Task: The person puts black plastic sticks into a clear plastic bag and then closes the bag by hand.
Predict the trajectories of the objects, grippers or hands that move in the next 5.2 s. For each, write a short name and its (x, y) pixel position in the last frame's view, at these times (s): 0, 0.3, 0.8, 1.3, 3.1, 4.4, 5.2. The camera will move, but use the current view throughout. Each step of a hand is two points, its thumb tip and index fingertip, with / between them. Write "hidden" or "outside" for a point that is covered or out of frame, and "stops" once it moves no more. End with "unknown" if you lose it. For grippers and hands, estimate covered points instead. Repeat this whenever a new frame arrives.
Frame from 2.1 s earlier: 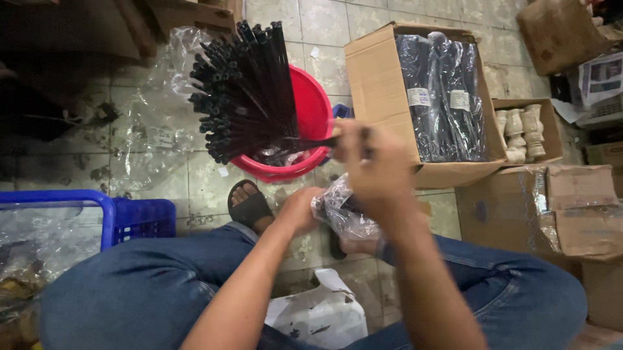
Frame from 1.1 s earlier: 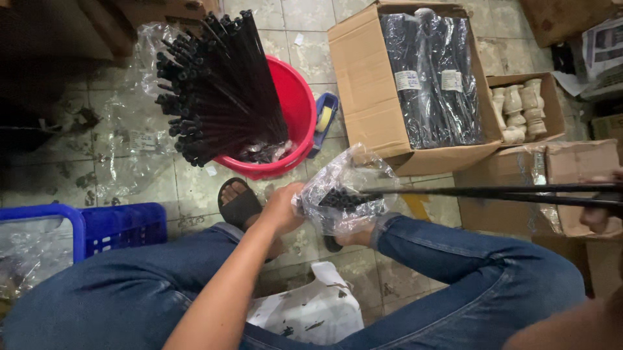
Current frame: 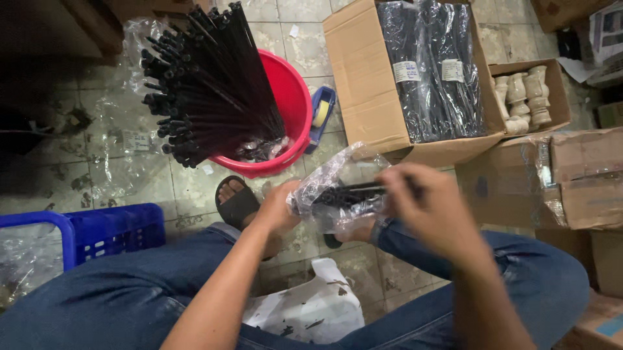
clear plastic bag of black sticks: (341, 194) (338, 192) (327, 191) (358, 185) (344, 192) (316, 186) (315, 192)
small bunch of black plastic sticks: (375, 190) (358, 192) hidden hidden hidden hidden hidden
small bunch of black plastic sticks: hidden hidden hidden hidden (502, 178) (352, 189) hidden
left hand: (301, 213)/(308, 194) (299, 209)/(310, 191) (303, 203)/(307, 197) (309, 197)/(313, 191) (304, 207)/(309, 197) (295, 201)/(304, 187) (302, 204)/(307, 191)
right hand: (385, 179)/(377, 190) (357, 192)/(350, 167) (318, 204)/(328, 156) (222, 184)/(208, 146) (591, 187)/(607, 162) (336, 193)/(331, 183) (341, 198)/(333, 170)

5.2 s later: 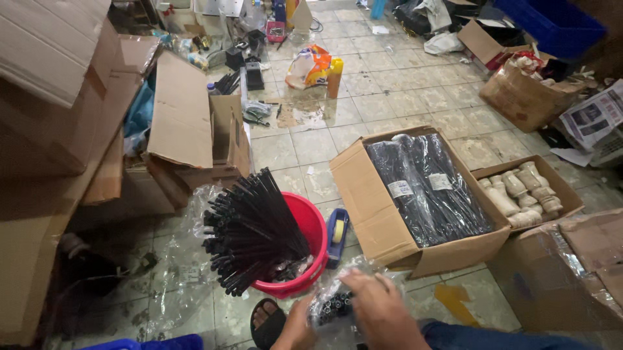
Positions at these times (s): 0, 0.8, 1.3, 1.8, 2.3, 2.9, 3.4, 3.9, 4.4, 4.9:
clear plastic bag of black sticks: (336, 303) (331, 311) (337, 301) (348, 307) (343, 305) (336, 300) stops
left hand: (328, 318)/(331, 304) (330, 315)/(328, 297) (330, 320)/(326, 295) (340, 322)/(334, 289) (340, 324)/(334, 292) (339, 320)/(331, 288) stops
right hand: (356, 306)/(344, 280) (341, 324)/(332, 289) (361, 318)/(349, 297) (404, 296)/(390, 273) (374, 335)/(367, 309) (363, 317)/(360, 303) (358, 304)/(350, 290) (365, 308)/(355, 302) (357, 313)/(359, 309) (358, 315)/(355, 309)

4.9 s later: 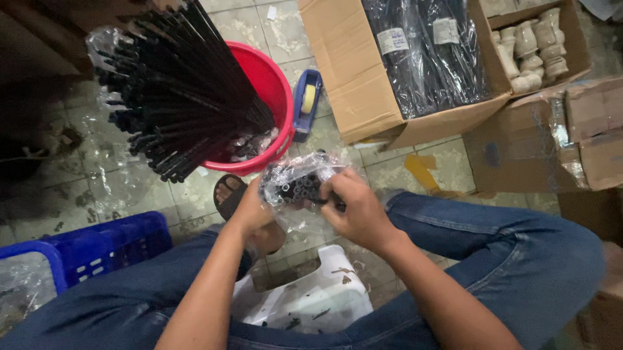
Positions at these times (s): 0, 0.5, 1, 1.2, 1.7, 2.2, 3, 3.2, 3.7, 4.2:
clear plastic bag of black sticks: (300, 187) (302, 186) (298, 185) (293, 186) (309, 178) (306, 181) stops
left hand: (308, 204)/(298, 168) (306, 208)/(302, 166) (292, 207)/(298, 156) (271, 205)/(290, 150) (327, 221)/(318, 142) (300, 191)/(309, 152) (287, 185)/(303, 153) (285, 183)/(303, 152) (290, 178)/(303, 148) (293, 192)/(308, 153)
right hand: (328, 202)/(325, 197) (324, 199)/(321, 187) (319, 202)/(316, 185) (318, 200)/(313, 193) (316, 190)/(321, 190) (317, 198)/(326, 196) (332, 194)/(326, 190) (330, 197)/(318, 186) (298, 220)/(299, 211) (314, 194)/(310, 178)

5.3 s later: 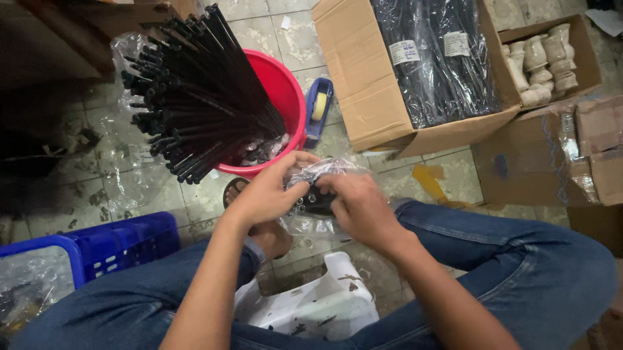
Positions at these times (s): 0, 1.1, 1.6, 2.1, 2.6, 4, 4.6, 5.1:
left hand: (307, 183)/(321, 158) (307, 182)/(320, 157) (315, 185)/(322, 159) (316, 183)/(324, 160) (312, 182)/(321, 159) (308, 178)/(322, 160) stops
right hand: (336, 199)/(321, 191) (322, 194)/(327, 183) (317, 193)/(326, 182) (324, 189)/(329, 180) (321, 193)/(326, 185) (329, 190)/(328, 185) (308, 216)/(318, 183) (310, 205)/(308, 183)

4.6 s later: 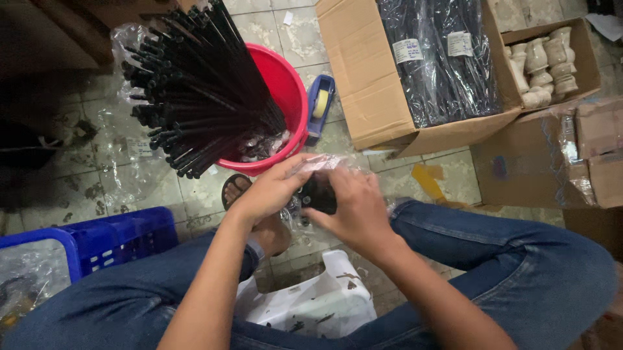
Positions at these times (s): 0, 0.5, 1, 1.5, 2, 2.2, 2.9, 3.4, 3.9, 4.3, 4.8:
left hand: (314, 167)/(327, 155) (311, 171)/(326, 155) (311, 171)/(328, 155) (312, 165)/(328, 156) (307, 180)/(315, 149) (300, 192)/(305, 150) (304, 192)/(317, 157) (309, 196)/(318, 154) (311, 185)/(321, 149) (323, 212)/(301, 180) (327, 199)/(309, 176)
right hand: (309, 213)/(320, 180) (311, 202)/(310, 180) (321, 192)/(319, 181) (323, 188)/(320, 181) (329, 190)/(332, 189) (329, 190)/(333, 193) (322, 192)/(331, 186) (320, 199)/(320, 187) (321, 190)/(326, 184) (323, 182)/(330, 178) (338, 179)/(340, 178)

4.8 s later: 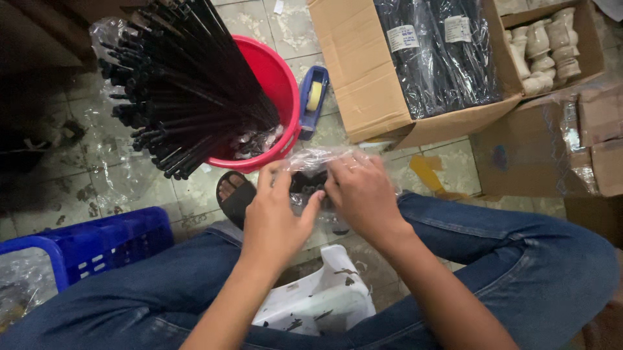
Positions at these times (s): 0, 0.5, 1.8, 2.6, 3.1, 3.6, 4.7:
left hand: (319, 197)/(300, 173) (321, 204)/(314, 166) (312, 196)/(324, 173) (310, 196)/(321, 168) (308, 194)/(315, 174) (314, 199)/(318, 178) (308, 193)/(312, 175)
right hand: (331, 176)/(332, 175) (346, 192)/(332, 179) (324, 191)/(324, 178) (319, 191)/(321, 183) (338, 180)/(330, 163) (324, 176)/(324, 165) (330, 182)/(320, 170)

